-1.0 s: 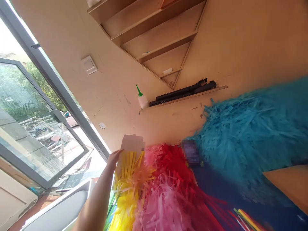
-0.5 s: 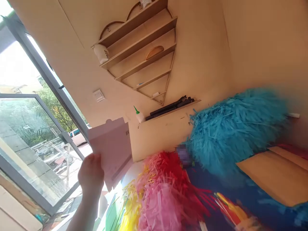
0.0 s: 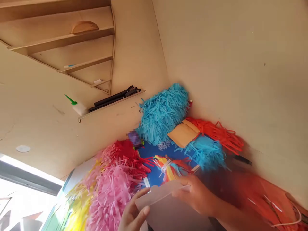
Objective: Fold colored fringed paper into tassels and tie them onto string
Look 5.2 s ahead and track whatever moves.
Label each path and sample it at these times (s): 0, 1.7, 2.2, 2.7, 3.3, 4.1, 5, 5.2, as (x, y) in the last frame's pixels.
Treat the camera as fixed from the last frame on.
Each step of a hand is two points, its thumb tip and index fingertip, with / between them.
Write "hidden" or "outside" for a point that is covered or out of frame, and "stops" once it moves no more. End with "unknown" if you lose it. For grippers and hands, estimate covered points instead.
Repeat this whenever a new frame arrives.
white printed paper card: (171, 209) (150, 193) (149, 193) (149, 193) (158, 211) (168, 212) (170, 216) (172, 216)
left hand: (150, 202)/(152, 193) (150, 198)/(148, 197) (136, 175)/(144, 181) (144, 191)/(149, 190) (154, 191)/(159, 192) (158, 187)/(163, 187) (163, 196)/(165, 199) (161, 215)/(168, 214)
right hand: (169, 191)/(171, 195) (159, 187)/(157, 184) (133, 139)/(130, 131) (130, 153)/(131, 155) (154, 195)/(152, 193) (161, 189)/(161, 195) (171, 200)/(167, 193) (182, 182)/(173, 178)

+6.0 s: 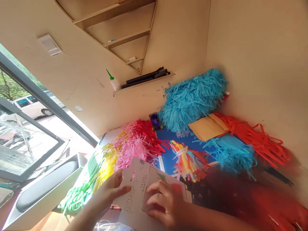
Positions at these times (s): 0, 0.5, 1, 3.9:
white printed paper card: (149, 192) (151, 199) (144, 201) (172, 201)
left hand: (134, 187)/(137, 175) (138, 191)/(141, 181) (147, 181)/(146, 179) (161, 203)/(152, 197)
right hand: (151, 214)/(148, 205) (143, 199)/(142, 180) (150, 188)/(147, 178) (189, 182)/(196, 187)

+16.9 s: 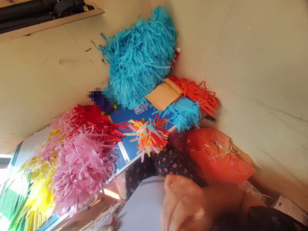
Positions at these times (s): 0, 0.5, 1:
white printed paper card: (143, 207) (146, 204) (144, 193)
right hand: outside outside (175, 168)/(167, 166)

